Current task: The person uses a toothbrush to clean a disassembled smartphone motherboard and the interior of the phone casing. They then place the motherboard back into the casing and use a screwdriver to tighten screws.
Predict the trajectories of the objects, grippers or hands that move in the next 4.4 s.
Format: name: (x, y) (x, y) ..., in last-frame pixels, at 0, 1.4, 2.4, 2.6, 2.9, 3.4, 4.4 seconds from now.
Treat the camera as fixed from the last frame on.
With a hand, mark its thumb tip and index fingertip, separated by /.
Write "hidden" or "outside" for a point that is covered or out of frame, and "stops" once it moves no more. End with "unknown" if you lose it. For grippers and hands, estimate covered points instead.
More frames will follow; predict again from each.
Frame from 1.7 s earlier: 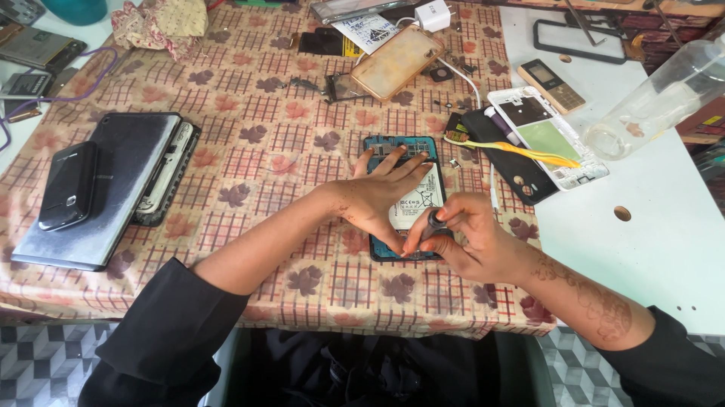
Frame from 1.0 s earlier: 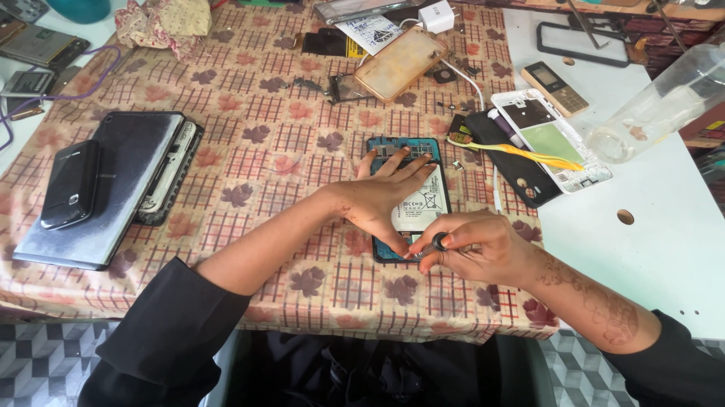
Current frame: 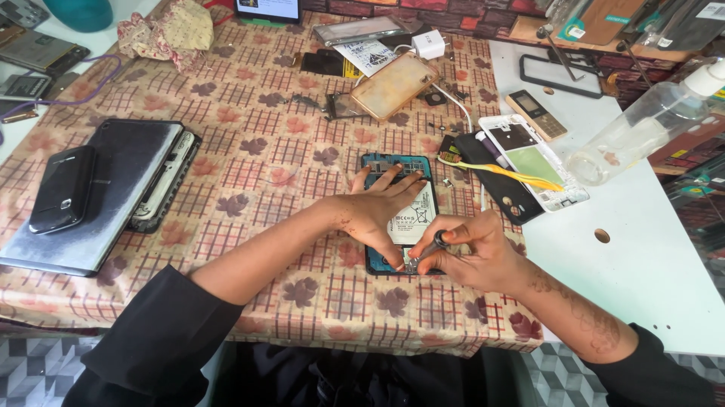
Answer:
silver precision screwdriver: (428, 250) (457, 182) (454, 182) (453, 181) (444, 191) (415, 222) (411, 229)
left hand: (390, 274)/(419, 183) (342, 166)/(347, 151) (325, 168)/(332, 163) (334, 196)/(331, 187) (354, 230)/(354, 223) (353, 237)/(358, 225) (352, 239)/(356, 226)
right hand: (430, 260)/(439, 233) (453, 187)/(475, 145) (449, 189)/(473, 143) (447, 191)/(464, 148) (438, 197)/(443, 175) (419, 226)/(412, 214) (412, 236)/(404, 224)

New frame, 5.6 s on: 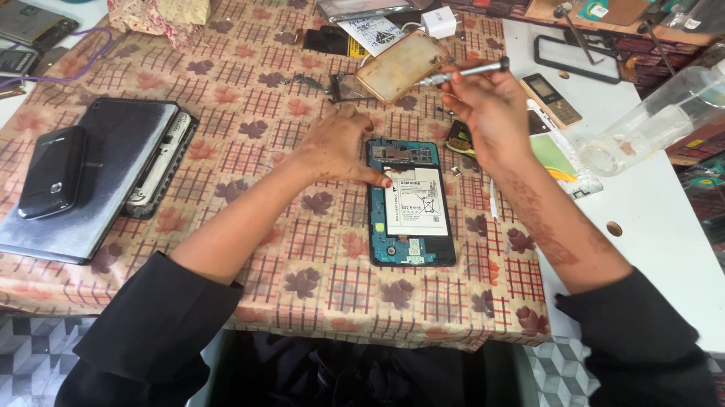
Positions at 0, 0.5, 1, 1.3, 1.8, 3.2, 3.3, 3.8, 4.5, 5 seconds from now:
silver precision screwdriver: (462, 72) (436, 88) (416, 48) (403, 47) (441, 84) (422, 106) (422, 106) (423, 108) (417, 106) (386, 113)
left hand: (383, 189)/(369, 127) (391, 187)/(375, 111) (556, 342)/(661, 355) (604, 392)/(621, 389) (468, 209)/(482, 186) (380, 174)/(371, 136) stops
right hand: (455, 78)/(458, 70) (433, 86)/(436, 80) (412, 49)/(417, 43) (399, 49)/(402, 42) (432, 89)/(440, 76) (411, 113)/(424, 94) (410, 113)/(424, 94) (411, 112)/(424, 94) (401, 116)/(415, 96) (380, 126)/(401, 80)

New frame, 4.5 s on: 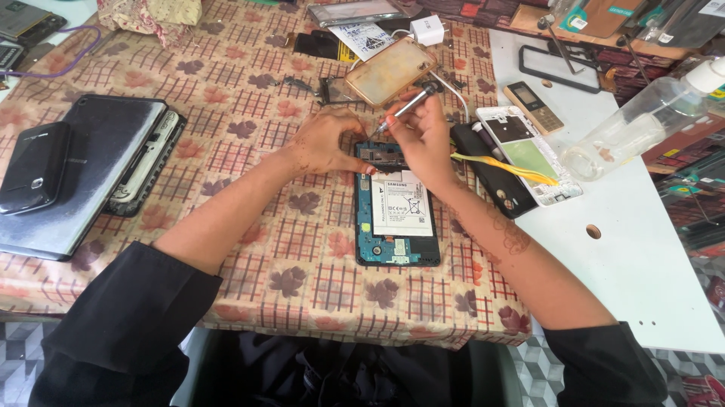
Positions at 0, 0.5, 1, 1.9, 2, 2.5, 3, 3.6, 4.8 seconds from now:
silver precision screwdriver: (404, 109) (374, 113) (371, 110) (380, 103) (378, 104) (382, 105) (384, 106) (387, 106) (379, 112)
left hand: (368, 176)/(359, 139) (369, 174)/(359, 136) (368, 178)/(357, 141) (357, 192)/(354, 150) stops
right hand: (388, 118)/(403, 98) (367, 126)/(388, 81) (371, 111)/(380, 84) (369, 115)/(390, 69) (368, 122)/(392, 72) (367, 124)/(396, 72) (375, 120)/(401, 74) (377, 116)/(401, 75) (368, 126)/(394, 82)

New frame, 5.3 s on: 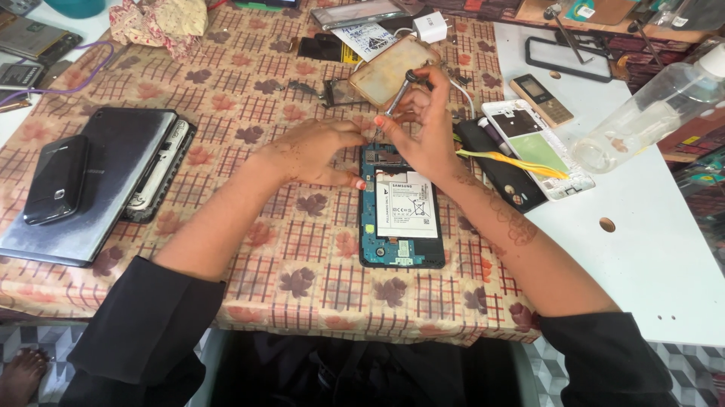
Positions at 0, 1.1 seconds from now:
silver precision screwdriver: (395, 104) (365, 131)
left hand: (358, 191)/(364, 145) (310, 155)/(314, 139)
right hand: (384, 117)/(415, 73) (355, 140)/(391, 109)

